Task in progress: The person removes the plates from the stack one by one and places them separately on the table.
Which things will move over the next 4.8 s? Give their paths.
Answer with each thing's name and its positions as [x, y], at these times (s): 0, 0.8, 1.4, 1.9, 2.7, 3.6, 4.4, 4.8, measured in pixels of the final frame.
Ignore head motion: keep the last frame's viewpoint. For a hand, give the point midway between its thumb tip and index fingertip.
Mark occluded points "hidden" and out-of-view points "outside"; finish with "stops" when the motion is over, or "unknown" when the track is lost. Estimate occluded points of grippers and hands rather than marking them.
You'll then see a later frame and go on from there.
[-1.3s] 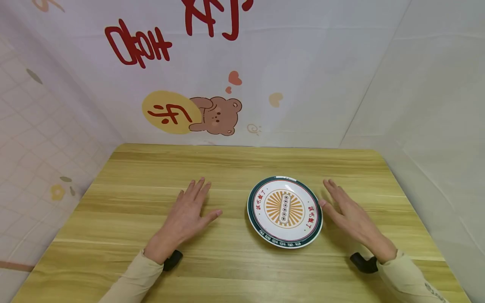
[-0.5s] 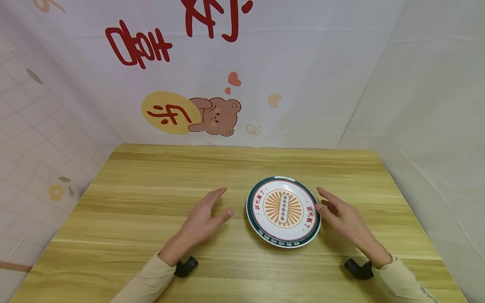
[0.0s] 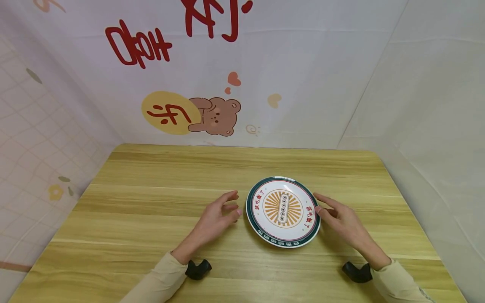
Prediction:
white plate with orange sunburst: [283, 210] [283, 210] [282, 209] [278, 210] [279, 210] [269, 212] [256, 203] [245, 198]
left hand: [240, 202] [249, 205] [251, 205] [251, 205] [250, 206] [239, 205] [224, 200] [213, 196]

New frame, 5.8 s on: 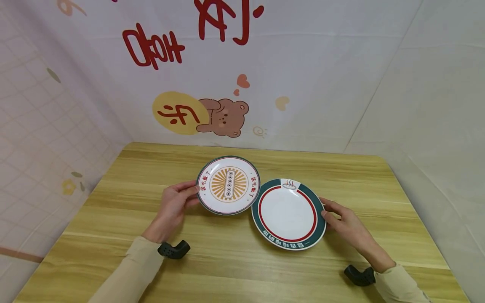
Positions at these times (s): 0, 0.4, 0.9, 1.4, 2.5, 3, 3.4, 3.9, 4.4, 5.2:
white plate with orange sunburst: [229, 185] [224, 182] [219, 179] [217, 179] stops
left hand: [198, 186] [194, 184] [191, 181] [189, 181] [187, 184] [185, 177] [197, 180] [225, 199] [249, 216] [252, 211]

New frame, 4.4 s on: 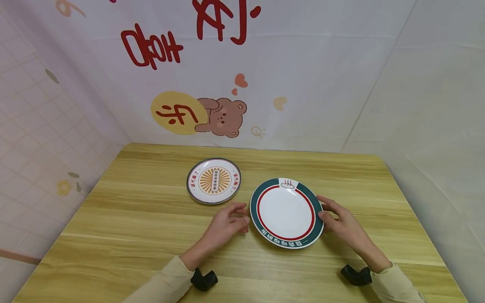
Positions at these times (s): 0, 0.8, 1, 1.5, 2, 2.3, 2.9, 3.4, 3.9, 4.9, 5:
teal-rimmed plate with red ring: [286, 212] [286, 212] [285, 210] [282, 212] [282, 212] [279, 210] [267, 207] [257, 202] [244, 197] [219, 185] [217, 184]
left hand: [248, 213] [251, 208] [249, 206] [250, 210] [249, 211] [246, 209] [232, 204] [222, 200] [209, 197] [185, 190] [182, 190]

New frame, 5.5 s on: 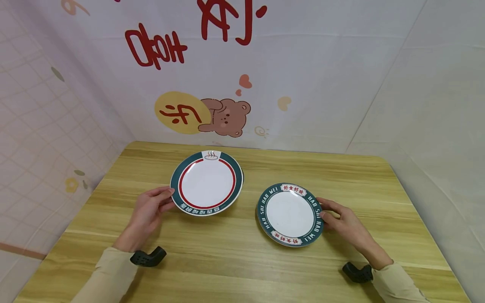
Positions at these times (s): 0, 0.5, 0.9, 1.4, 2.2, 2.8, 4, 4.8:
teal-rimmed plate with red ring: [207, 183] [192, 179] [184, 178] [174, 176] [161, 177] [157, 177] stops
left hand: [172, 190] [158, 188] [150, 188] [142, 188] [131, 191] [129, 192] [129, 195] [122, 192]

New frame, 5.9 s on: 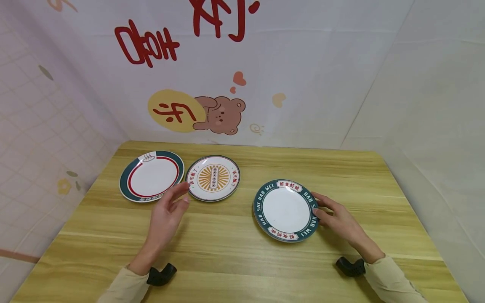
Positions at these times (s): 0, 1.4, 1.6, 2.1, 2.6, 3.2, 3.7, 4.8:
teal-rimmed plate with HAO SHI HAO WEI lettering: [286, 210] [286, 210] [286, 210] [284, 211] [281, 213] [278, 213] [278, 212] [268, 211]
left hand: [186, 191] [251, 210] [255, 211] [256, 212] [254, 212] [252, 212] [249, 211] [236, 208]

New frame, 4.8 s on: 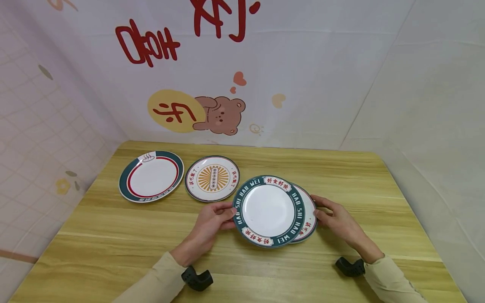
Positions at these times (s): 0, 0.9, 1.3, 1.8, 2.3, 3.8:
teal-rimmed plate with HAO SHI HAO WEI lettering: [268, 211] [244, 212] [233, 212] [219, 214] [203, 216] [164, 230]
left hand: [236, 209] [211, 210] [198, 210] [184, 212] [169, 213] [131, 226]

